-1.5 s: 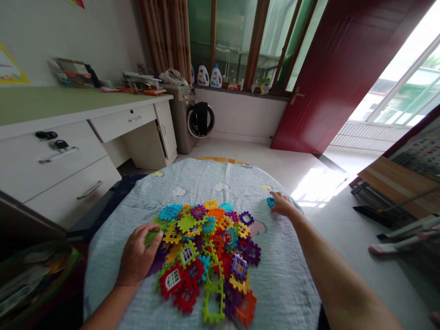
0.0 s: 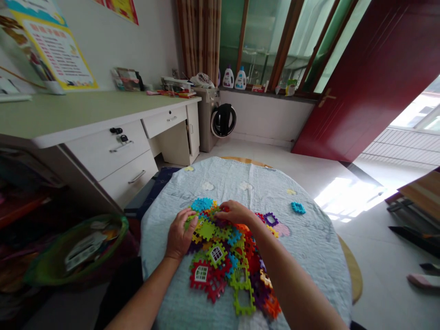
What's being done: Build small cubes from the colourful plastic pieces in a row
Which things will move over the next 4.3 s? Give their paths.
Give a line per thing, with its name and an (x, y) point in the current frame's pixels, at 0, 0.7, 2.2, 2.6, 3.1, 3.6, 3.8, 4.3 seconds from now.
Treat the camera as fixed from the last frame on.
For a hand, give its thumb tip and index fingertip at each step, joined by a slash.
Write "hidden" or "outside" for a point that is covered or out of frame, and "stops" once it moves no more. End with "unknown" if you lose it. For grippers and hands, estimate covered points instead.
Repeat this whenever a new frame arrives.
yellow square plastic piece: hidden hidden hidden (273, 231) (278, 220) (279, 230) (272, 232) (277, 229)
right hand: (216, 215)/(219, 213) (211, 218)/(205, 217) (266, 224)/(259, 221) (267, 232)/(265, 224) (280, 219)/(280, 213) (274, 228)/(273, 223) (266, 231)/(263, 225) (277, 229)/(281, 223)

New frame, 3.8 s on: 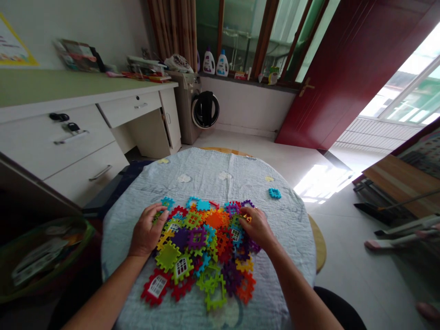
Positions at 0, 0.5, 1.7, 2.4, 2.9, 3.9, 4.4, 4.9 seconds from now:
yellow square plastic piece: (247, 218) (253, 215) (261, 213) (260, 213) (259, 190) stops
right hand: (241, 218)/(239, 212) (253, 216)/(257, 209) (260, 218)/(262, 206) (258, 219)/(260, 210) (260, 196)/(258, 186) (263, 189)/(262, 177) (259, 194)/(256, 187) (251, 223)/(243, 219)

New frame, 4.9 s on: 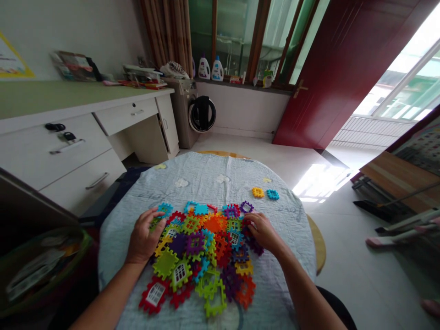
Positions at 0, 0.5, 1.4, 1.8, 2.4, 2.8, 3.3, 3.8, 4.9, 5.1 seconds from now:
dark violet square plastic piece: (246, 207) (246, 207) (246, 207) (246, 207) (246, 207) (249, 210) (261, 220) (259, 217) (259, 219) (259, 213)
purple square plastic piece: (255, 243) (253, 236) (268, 223) (264, 230) (265, 247) stops
right hand: (249, 225)/(242, 222) (249, 245)/(246, 219) (268, 229)/(264, 221) (266, 241)/(256, 223) (260, 228)/(254, 224) (252, 217)/(249, 215) (266, 217)/(263, 214) (246, 241)/(252, 231) (259, 227)/(258, 214) (258, 219)/(257, 207)

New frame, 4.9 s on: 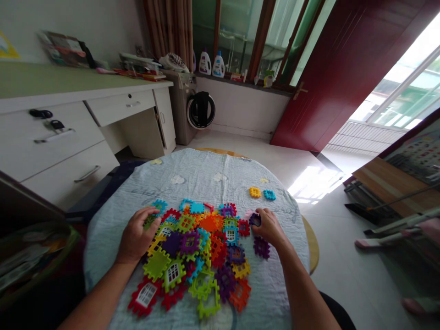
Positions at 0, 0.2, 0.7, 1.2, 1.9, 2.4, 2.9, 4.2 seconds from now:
dark violet square plastic piece: (255, 219) (256, 213) (239, 187) stops
right hand: (255, 226)/(254, 213) (255, 219)/(254, 207) (240, 196)/(236, 185) (240, 197)/(234, 185) (233, 212)/(229, 208) (242, 202)/(237, 198) (255, 197)/(250, 188) (244, 197)/(238, 187)

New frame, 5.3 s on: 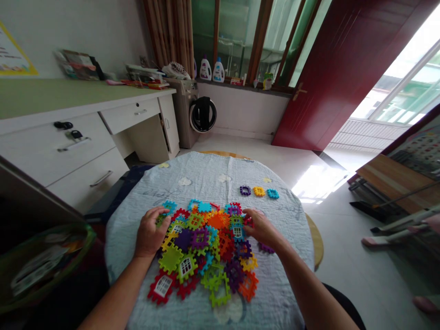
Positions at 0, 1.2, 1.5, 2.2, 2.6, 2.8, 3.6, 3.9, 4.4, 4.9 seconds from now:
purple square plastic piece: (266, 247) (266, 247) (266, 247) (265, 219) (253, 210) (253, 211) (231, 187) stops
purple lattice plastic piece: (234, 209) (255, 205) (253, 212) (253, 212) (251, 209) (251, 210) (231, 187) stops
right hand: (246, 226)/(240, 215) (254, 213)/(254, 201) (258, 215)/(257, 207) (260, 225)/(261, 215) (250, 216)/(249, 204) (251, 217)/(250, 204) (231, 194)/(229, 184) (231, 195)/(228, 186) (245, 179)/(245, 174) (233, 194)/(231, 182)

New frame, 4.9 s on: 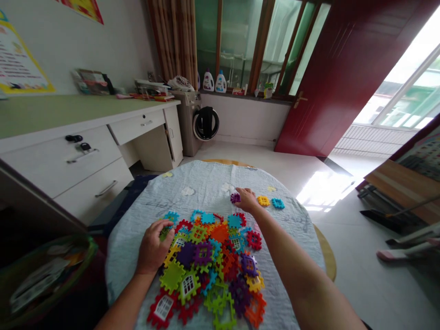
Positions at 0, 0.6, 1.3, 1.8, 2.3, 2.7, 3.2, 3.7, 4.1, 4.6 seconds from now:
red square plastic piece: (254, 240) (254, 240) (253, 238) (257, 232) (242, 223) (250, 230) (262, 240) stops
red plastic frame piece: hidden hidden hidden hidden hidden (244, 219) (254, 220) (257, 225) (253, 224) hidden
right hand: (237, 204)/(235, 191) (236, 206)/(230, 194) (256, 242)/(253, 231) (257, 238)/(253, 223) (242, 230)/(235, 218) (246, 223)/(241, 214) (255, 218)/(252, 216) (258, 221)/(253, 220) (252, 226)/(249, 229) (262, 218)/(258, 217)

